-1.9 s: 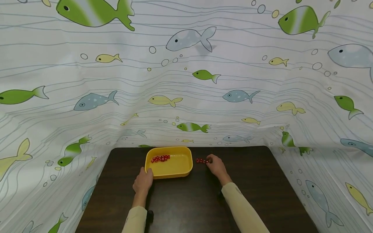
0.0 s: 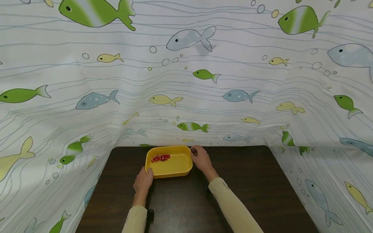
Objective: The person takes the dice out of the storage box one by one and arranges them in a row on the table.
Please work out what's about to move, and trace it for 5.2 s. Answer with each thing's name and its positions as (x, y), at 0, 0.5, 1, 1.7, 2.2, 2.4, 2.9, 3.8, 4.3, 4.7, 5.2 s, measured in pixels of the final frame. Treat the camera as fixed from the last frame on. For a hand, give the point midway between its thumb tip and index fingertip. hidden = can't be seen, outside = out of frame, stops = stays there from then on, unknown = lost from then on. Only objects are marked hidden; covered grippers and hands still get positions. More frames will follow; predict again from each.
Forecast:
red die: hidden hidden hidden (168, 156) (169, 157) (171, 158) (174, 157) (184, 150) (190, 148) (199, 150) (205, 149)
right hand: (188, 153) (171, 157) (166, 158) (165, 160) (165, 161) (166, 162) (169, 162) (177, 153) (185, 151) (192, 151) (199, 151)

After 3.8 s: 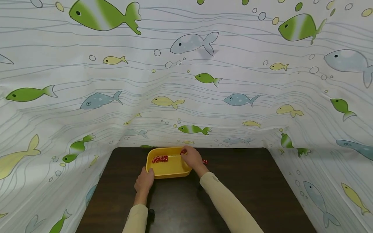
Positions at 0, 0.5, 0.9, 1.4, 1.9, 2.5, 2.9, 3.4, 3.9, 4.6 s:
red die: (184, 151) (191, 150) (199, 152) (205, 151) (211, 157) (211, 161) (210, 161) (209, 161) (209, 162) hidden
right hand: (178, 155) (185, 153) (192, 153) (200, 154) (206, 158) (207, 162) (207, 163) (206, 163) (206, 163) (204, 157)

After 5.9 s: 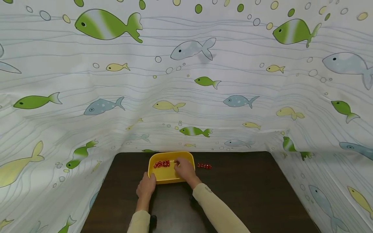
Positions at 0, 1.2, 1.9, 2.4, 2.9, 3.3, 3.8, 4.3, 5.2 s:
red die: hidden hidden hidden hidden (169, 164) (169, 164) (172, 162) (177, 161) (191, 158)
right hand: (171, 166) (168, 168) (167, 169) (164, 170) (165, 170) (165, 169) (168, 167) (171, 165) (185, 161)

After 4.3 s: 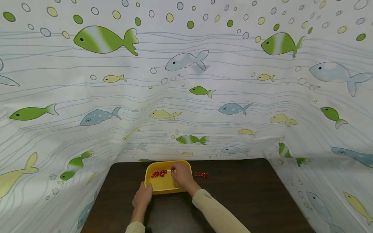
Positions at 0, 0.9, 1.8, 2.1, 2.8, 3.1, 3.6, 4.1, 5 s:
red die: (173, 169) (188, 166) (208, 165) (213, 165) (212, 170) (211, 172) stops
right hand: (168, 173) (182, 169) (203, 166) (208, 167) (208, 173) stops

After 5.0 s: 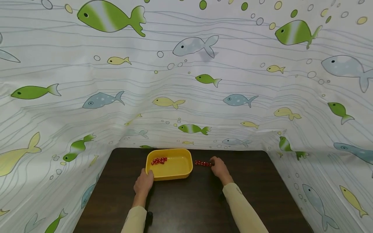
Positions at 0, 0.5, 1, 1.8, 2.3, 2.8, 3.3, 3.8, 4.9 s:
red die: hidden hidden hidden (167, 160) (167, 161) (170, 165) (170, 165) (171, 165) (177, 157)
right hand: (210, 165) (200, 153) (180, 158) (165, 163) (165, 164) (166, 169) (166, 169) (167, 169) (171, 161)

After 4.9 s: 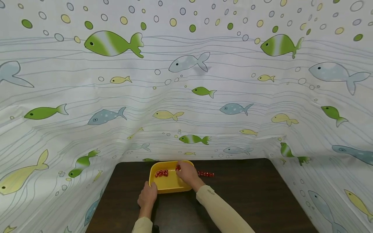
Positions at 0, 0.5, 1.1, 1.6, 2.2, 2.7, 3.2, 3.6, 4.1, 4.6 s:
red die: (178, 168) (184, 166) (190, 164) (198, 163) (210, 163) (218, 167) (219, 171) (217, 172) stops
right hand: (173, 172) (179, 169) (185, 167) (194, 165) (205, 165) (213, 169) (215, 175) stops

